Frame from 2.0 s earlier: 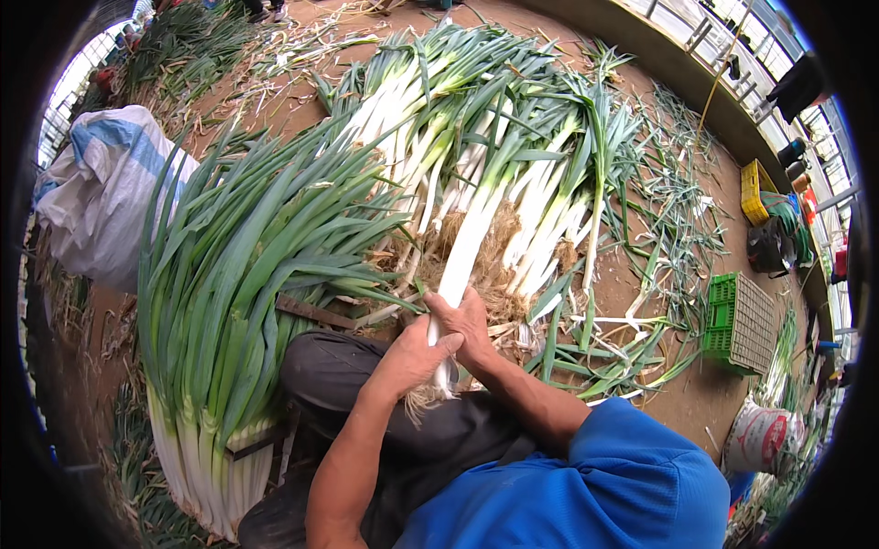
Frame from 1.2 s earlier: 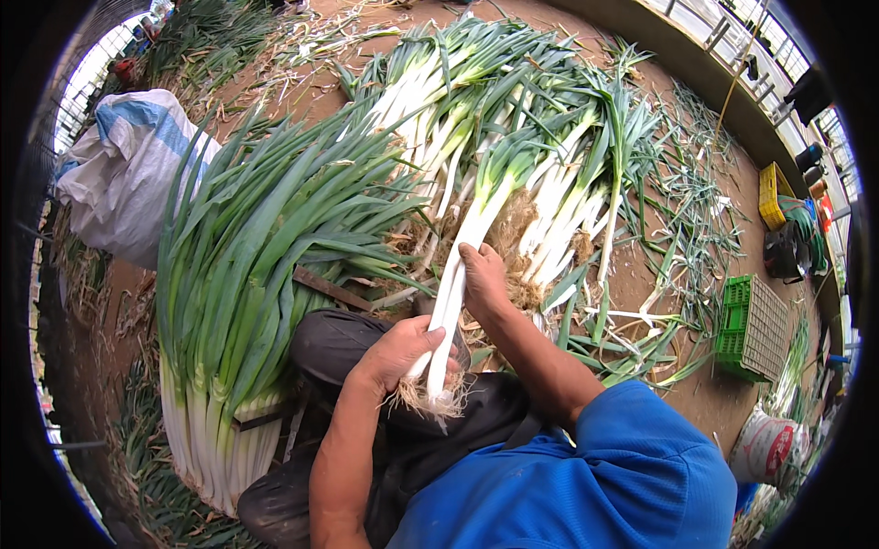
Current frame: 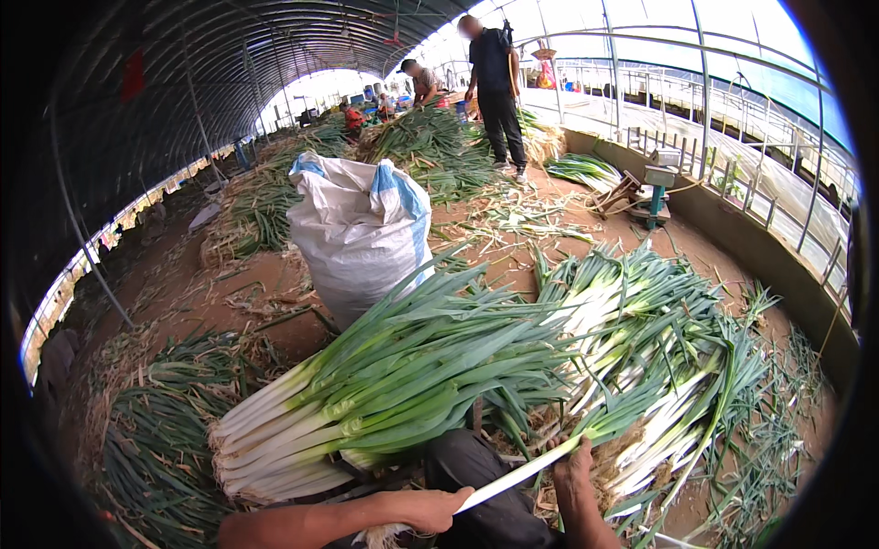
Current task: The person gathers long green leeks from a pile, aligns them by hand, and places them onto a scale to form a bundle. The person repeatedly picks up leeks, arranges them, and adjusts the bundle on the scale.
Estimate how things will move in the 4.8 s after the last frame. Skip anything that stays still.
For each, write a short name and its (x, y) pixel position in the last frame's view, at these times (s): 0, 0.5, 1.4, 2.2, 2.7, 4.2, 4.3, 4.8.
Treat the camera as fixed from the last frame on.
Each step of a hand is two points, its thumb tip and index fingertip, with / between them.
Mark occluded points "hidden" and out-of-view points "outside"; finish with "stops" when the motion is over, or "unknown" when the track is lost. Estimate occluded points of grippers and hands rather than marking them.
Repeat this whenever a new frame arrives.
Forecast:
pair of long leeks: (560, 452) (549, 457) (451, 447) (302, 407) (292, 416) (326, 397) stops
left hand: (448, 518)/(464, 494) (452, 499)/(446, 488) (355, 480)/(367, 453) (256, 453)/(251, 427) (217, 441)/(211, 443) (270, 416)/(246, 398) stops
right hand: (587, 436)/(570, 438) (559, 471)/(586, 444) (529, 425)/(492, 401) (325, 403)/(316, 378) (328, 403)/(314, 380) (369, 406)/(380, 369) (371, 404)/(383, 370) (417, 384)/(403, 351)

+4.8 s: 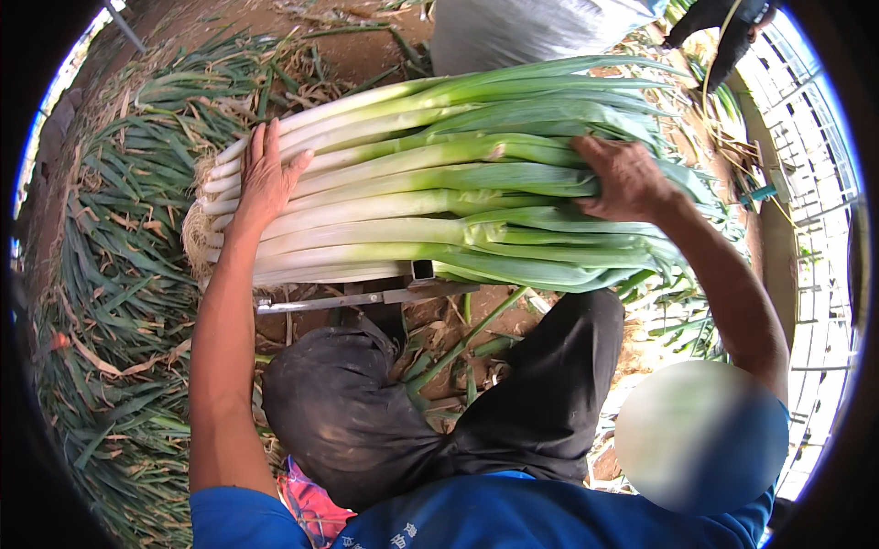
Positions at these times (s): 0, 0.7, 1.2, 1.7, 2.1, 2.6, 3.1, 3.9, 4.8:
left hand: (308, 154)/(272, 121) (310, 151)/(271, 118) (311, 149)/(272, 117) (308, 151)/(275, 120) (426, 123)/(405, 77) (442, 140)/(416, 90) (414, 132)/(403, 91) (418, 132)/(403, 88) (409, 128)/(397, 86)
right hand: (574, 202)/(577, 145) (626, 207)/(632, 157) (542, 122)/(535, 93) (502, 161)/(506, 146) (504, 146)/(502, 143) (478, 158)/(508, 159) (513, 144)/(526, 152) (628, 151)/(633, 146) (682, 212)/(674, 206)

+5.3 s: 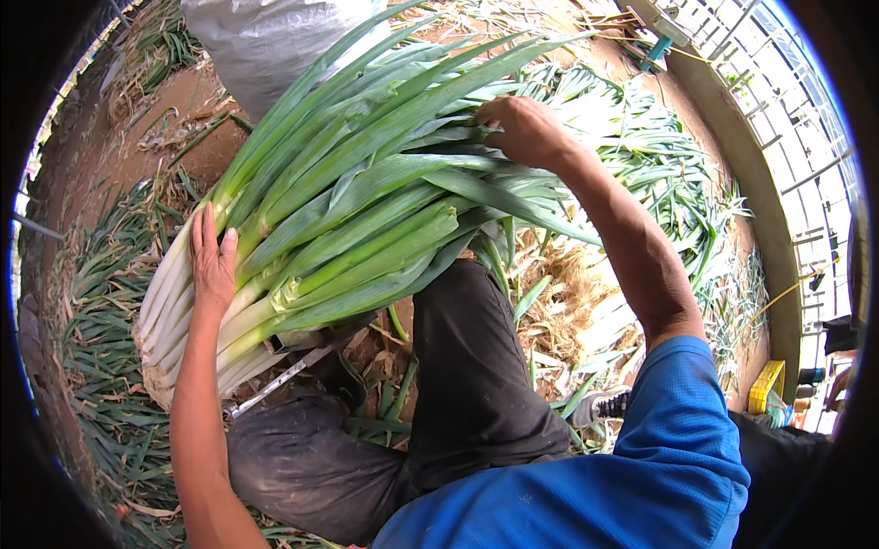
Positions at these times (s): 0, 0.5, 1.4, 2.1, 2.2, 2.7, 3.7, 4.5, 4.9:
left hand: (230, 233)/(207, 202) (228, 232)/(206, 203) (229, 231)/(207, 202) (234, 228)/(210, 199) (233, 232)/(208, 203) (234, 229)/(209, 200) (234, 230)/(209, 202) (246, 227)/(214, 200) (249, 219)/(217, 194)
right hand: (487, 135)/(482, 124) (495, 127)/(502, 128) (492, 143)/(488, 140) (533, 88)/(533, 100) (561, 102)/(562, 114) (492, 92)/(495, 99) (398, 174)/(443, 162) (326, 192)/(311, 145) (306, 186)/(281, 142)

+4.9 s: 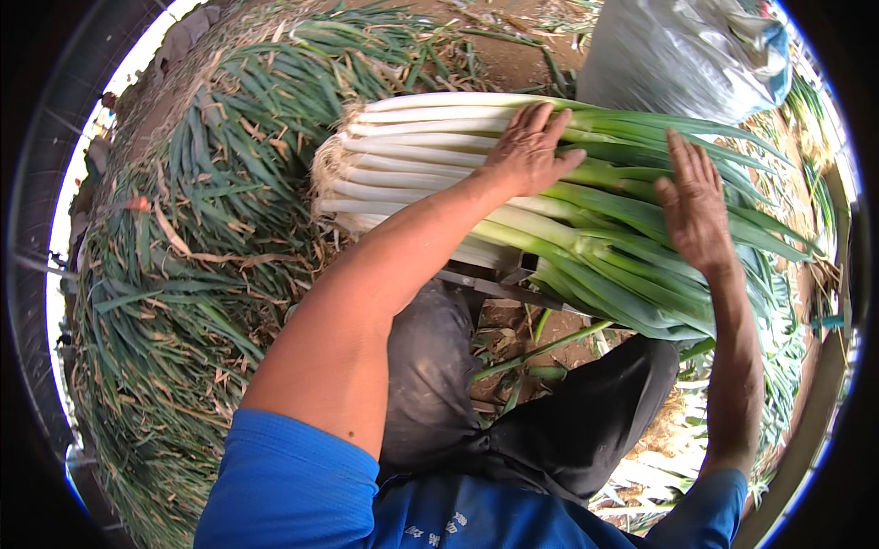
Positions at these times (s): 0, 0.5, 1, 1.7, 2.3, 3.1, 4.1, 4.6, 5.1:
left hand: (583, 155)/(564, 107) (451, 131)/(430, 100) (419, 134)/(397, 106) (385, 119)/(379, 102) (418, 126)/(414, 105) (388, 132)/(371, 110) (397, 129)/(379, 109) (394, 129)/(376, 108) (390, 123)/(374, 102)
right hand: (654, 191)/(665, 145) (631, 194)/(638, 152) (611, 204)/(638, 153) (707, 372)/(708, 370) (684, 448)/(677, 460) (681, 461)/(679, 463) (684, 418)/(682, 415) (692, 403)/(690, 405) (694, 394)/(690, 401)

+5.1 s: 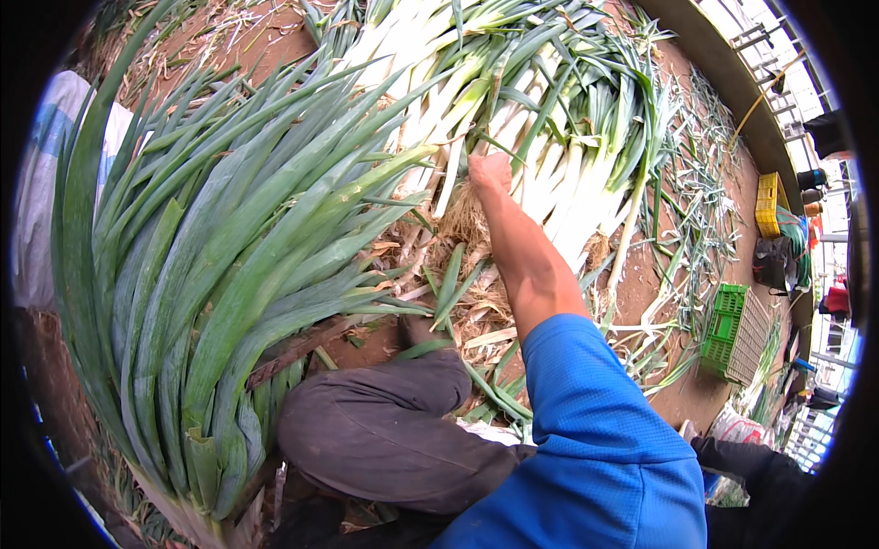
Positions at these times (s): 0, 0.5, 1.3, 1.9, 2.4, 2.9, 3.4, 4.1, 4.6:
bunch of three long leeks: hidden hidden hidden hidden (652, 245) (652, 245) (637, 242) (699, 451) (673, 510)
left hand: (174, 540)/(165, 538) (172, 540)/(166, 541) (177, 540)/(170, 541) (173, 536)/(161, 532) (172, 527)/(163, 526) (172, 532)/(166, 530) (176, 534)/(168, 531) (316, 514)/(283, 472) (515, 456)/(493, 412)
right hand: (479, 160)/(490, 162) (476, 141)/(512, 149) (557, 197)/(554, 197) (511, 244)/(511, 251) (570, 234)/(573, 237) (606, 248)/(612, 249) (568, 246)/(585, 245) (543, 277)/(548, 274) (509, 364)/(514, 344)

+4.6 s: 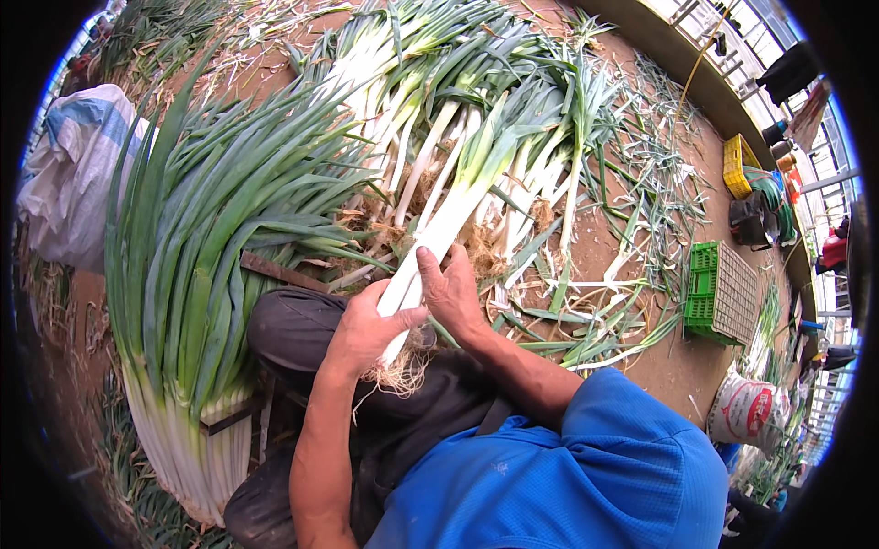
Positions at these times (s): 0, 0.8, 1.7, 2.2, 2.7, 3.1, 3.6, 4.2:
bunch of three long leeks: (457, 206) (384, 231) (359, 240) (363, 262) (385, 271) (430, 282) (411, 304) (411, 310)
left hand: (426, 310)/(414, 288) (372, 393)/(371, 335) (362, 398)/(365, 336) (372, 403)/(379, 340) (373, 431)/(376, 368) (344, 436)/(359, 381) (335, 434)/(360, 387) (330, 426)/(359, 387)
right hand: (421, 248)/(434, 249) (401, 220)/(393, 232) (434, 178)/(434, 200) (466, 177)/(458, 196) (604, 188)/(592, 196) (523, 192)/(517, 177) (513, 254)/(512, 241) (485, 257)/(482, 242)

